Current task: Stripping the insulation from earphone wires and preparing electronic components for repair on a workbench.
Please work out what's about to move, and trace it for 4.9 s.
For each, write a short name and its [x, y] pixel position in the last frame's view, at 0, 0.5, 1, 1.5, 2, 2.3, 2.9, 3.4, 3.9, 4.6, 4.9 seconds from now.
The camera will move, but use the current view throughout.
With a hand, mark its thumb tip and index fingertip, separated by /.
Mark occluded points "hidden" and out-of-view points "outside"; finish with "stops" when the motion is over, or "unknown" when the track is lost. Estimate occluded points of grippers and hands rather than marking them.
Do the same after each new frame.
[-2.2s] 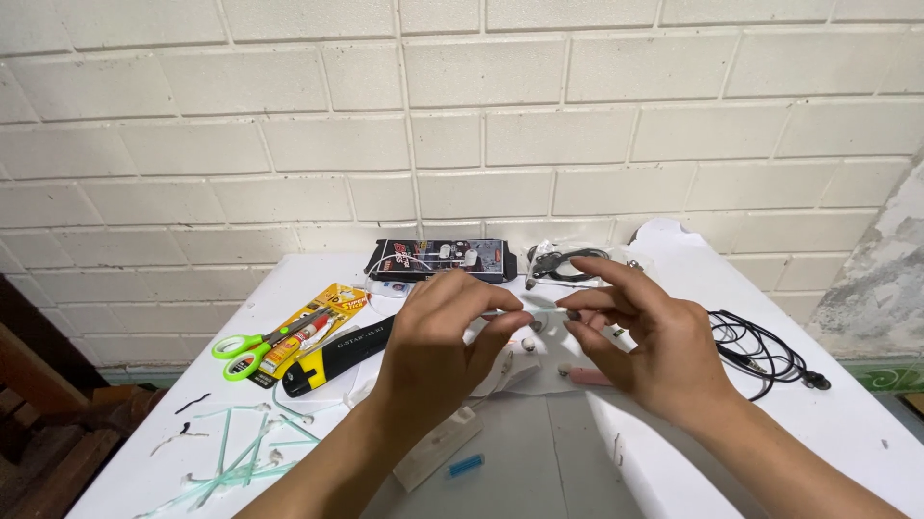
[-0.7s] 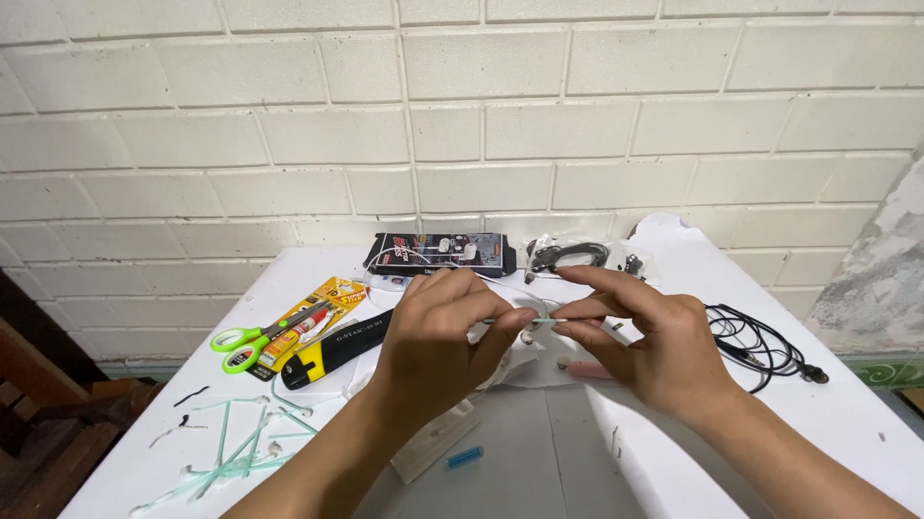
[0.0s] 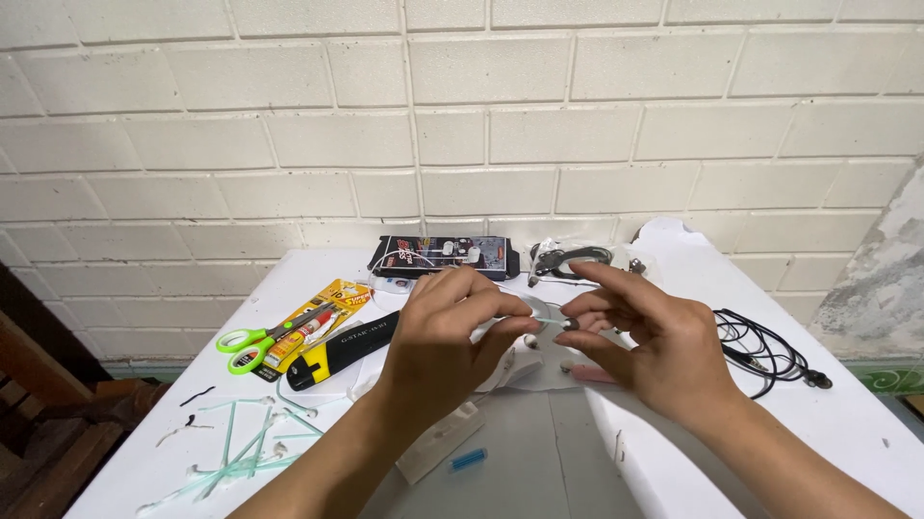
mint green cotton swab: [537, 320] [541, 330] [475, 309] [541, 324] [526, 320] [534, 321] [538, 331] [539, 321] hidden hidden hidden
small dark earbud housing: [570, 324] [566, 331] hidden hidden hidden [567, 319] [562, 332] [565, 322] [579, 312] [588, 303] [585, 318]
left hand: [534, 321]/[519, 315] [535, 325]/[531, 325] [512, 298]/[492, 318] [532, 319]/[517, 326] [519, 300]/[502, 338] [523, 305]/[503, 339] [539, 328]/[527, 326] [532, 319]/[520, 322] [385, 270]/[385, 272] [255, 443]/[256, 431] [286, 448]/[298, 450]
right hand: [568, 344]/[577, 268] [566, 344]/[570, 275] [575, 338]/[574, 274] [559, 349]/[548, 321] [569, 322]/[558, 312] [569, 333]/[566, 286] [567, 344]/[560, 293] [570, 336]/[562, 292] [576, 331]/[577, 285] [604, 313]/[585, 292] [588, 333]/[582, 297]

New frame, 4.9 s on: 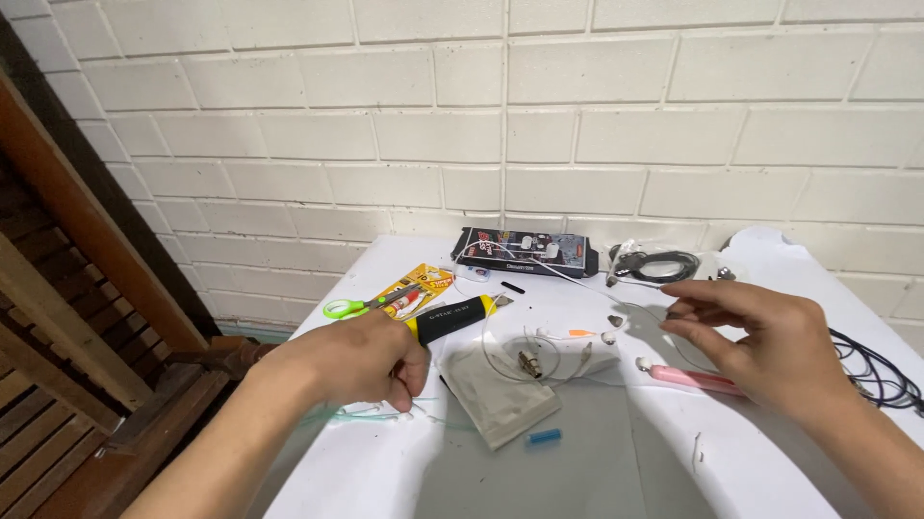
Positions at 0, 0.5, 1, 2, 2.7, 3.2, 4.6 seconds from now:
mint green cotton swab: hidden [419, 383] [569, 324] hidden [633, 321] [629, 312] hidden
small dark earbud housing: [673, 314] [666, 305] [646, 333] [644, 329] [652, 323] hidden hidden
left hand: [389, 398]/[400, 401] [397, 379]/[405, 391] [578, 339]/[589, 343] [616, 314]/[623, 325] [636, 320]/[630, 321] [625, 308]/[610, 314] [604, 285]/[590, 304]
right hand: [675, 329]/[672, 293] [691, 316]/[663, 289] [650, 360]/[646, 293] [650, 344]/[643, 289] [637, 336]/[638, 307] [642, 326]/[643, 313] [715, 271]/[693, 269]

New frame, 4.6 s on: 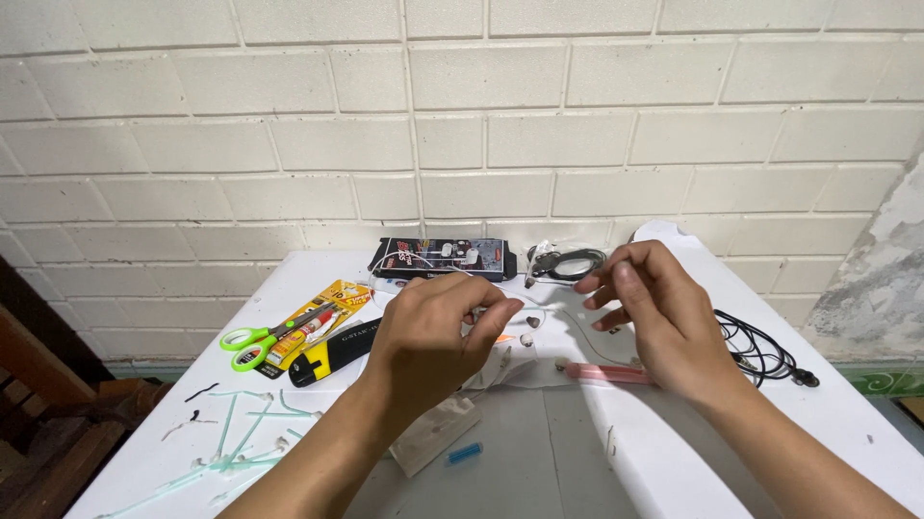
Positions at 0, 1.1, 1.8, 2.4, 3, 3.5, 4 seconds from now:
mint green cotton swab: hidden [529, 314] [517, 318] [541, 320] [485, 410] [516, 362] hidden
small dark earbud housing: hidden [580, 309] [577, 311] [565, 317] [559, 317] [567, 306] hidden
left hand: [511, 297]/[500, 317] [530, 311]/[525, 315] [532, 314]/[529, 321] [540, 318]/[518, 346] [476, 410]/[494, 409] [528, 375]/[526, 374] [331, 399]/[362, 394]
right hand: [616, 273]/[598, 272] [563, 328]/[571, 304] [563, 326]/[572, 303] [555, 335]/[557, 310] [555, 343]/[545, 314] [573, 318]/[562, 294] [567, 345]/[562, 342]

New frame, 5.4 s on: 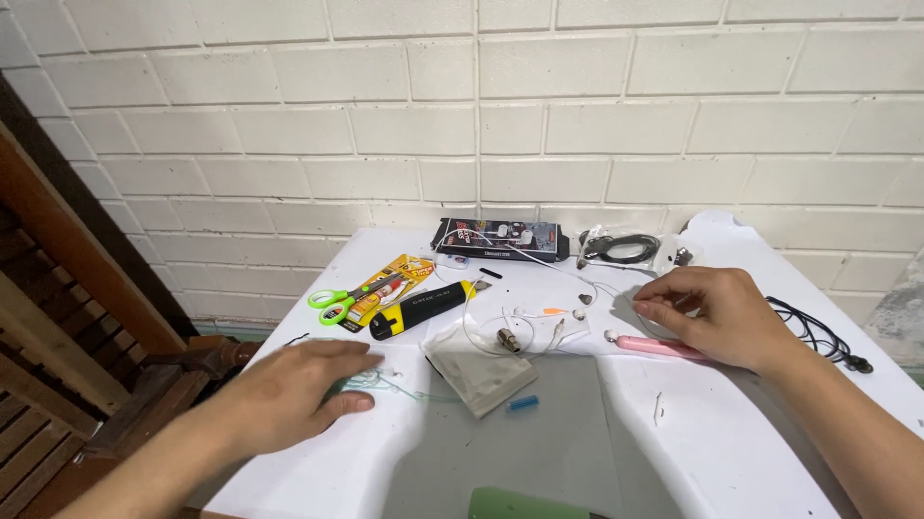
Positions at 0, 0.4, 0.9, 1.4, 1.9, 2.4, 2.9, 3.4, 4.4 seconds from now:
bunch of mint green cotton swabs: [364, 382] [341, 385] [238, 329] [328, 361] [351, 332] [380, 351] [404, 396] [402, 383] [435, 392]
left hand: [371, 402]/[378, 354] [331, 392]/[338, 380] [260, 334]/[241, 360] [326, 379]/[312, 373] [359, 349]/[338, 317] [364, 364]/[356, 356] [395, 401]/[378, 390] [379, 388]/[373, 386] [403, 386]/[423, 387]
right hand: [643, 308]/[633, 301] [638, 312]/[626, 305] [640, 317]/[631, 313] [638, 318]/[629, 313] [642, 316]/[632, 311] [641, 317]/[633, 313] [647, 314]/[639, 312] [647, 321]/[638, 316] [649, 424]/[662, 421]

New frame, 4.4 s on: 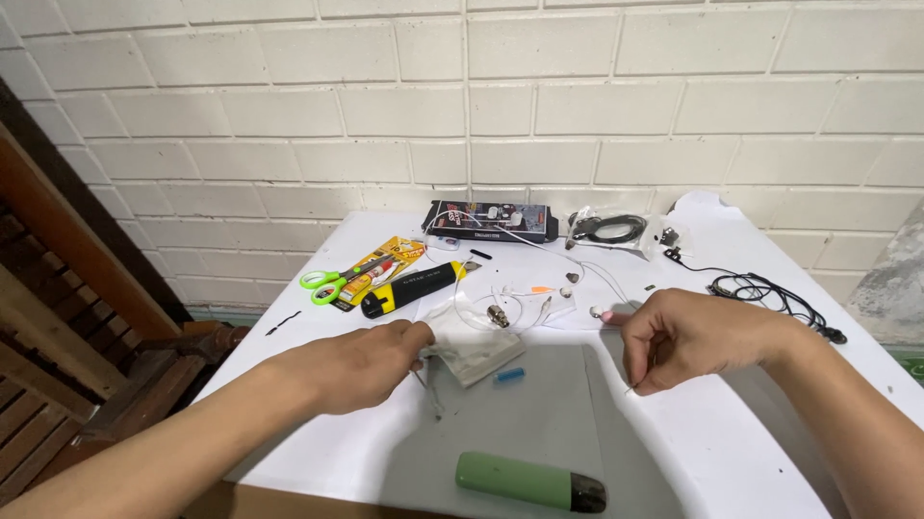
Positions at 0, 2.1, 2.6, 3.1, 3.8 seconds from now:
right hand: [631, 396]/[644, 393] [639, 342]/[624, 343] [655, 333]/[665, 337] [643, 401]/[635, 390] [627, 378]/[612, 371]

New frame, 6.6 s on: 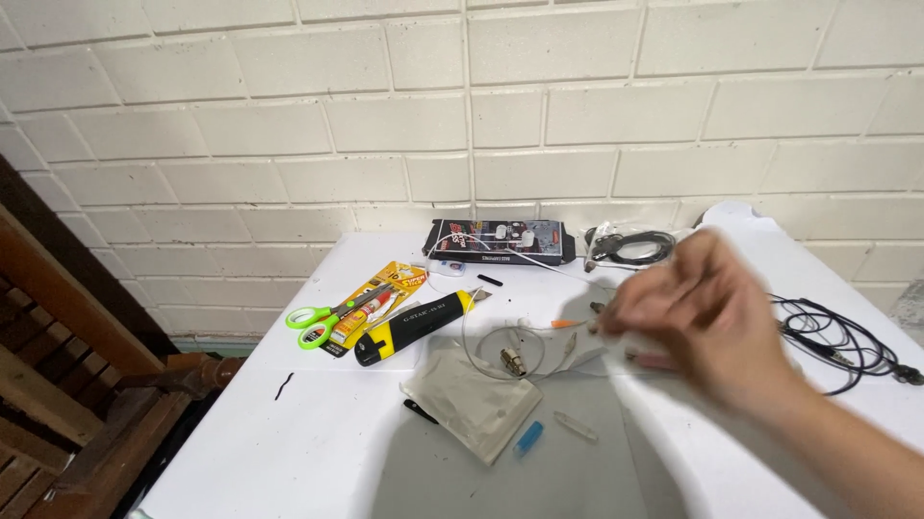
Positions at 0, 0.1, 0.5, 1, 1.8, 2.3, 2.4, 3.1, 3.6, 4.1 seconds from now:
white earphone cable: [556, 270] [556, 270] [556, 270] [556, 270] [571, 254] [575, 241] [576, 239] [581, 244] [604, 256] [583, 246]
tiny black wire sleeve: [697, 322] [697, 322] [697, 322] [697, 322] hidden hidden hidden [596, 284] [573, 264] [590, 290]
right hand: [624, 328]/[689, 288] [656, 290]/[725, 259] [726, 237]/[791, 222] [696, 248]/[749, 239] [627, 297]/[652, 267] [600, 313]/[650, 278] [600, 309]/[654, 278] [608, 295]/[654, 261] [605, 301]/[640, 267] [598, 310]/[648, 284]

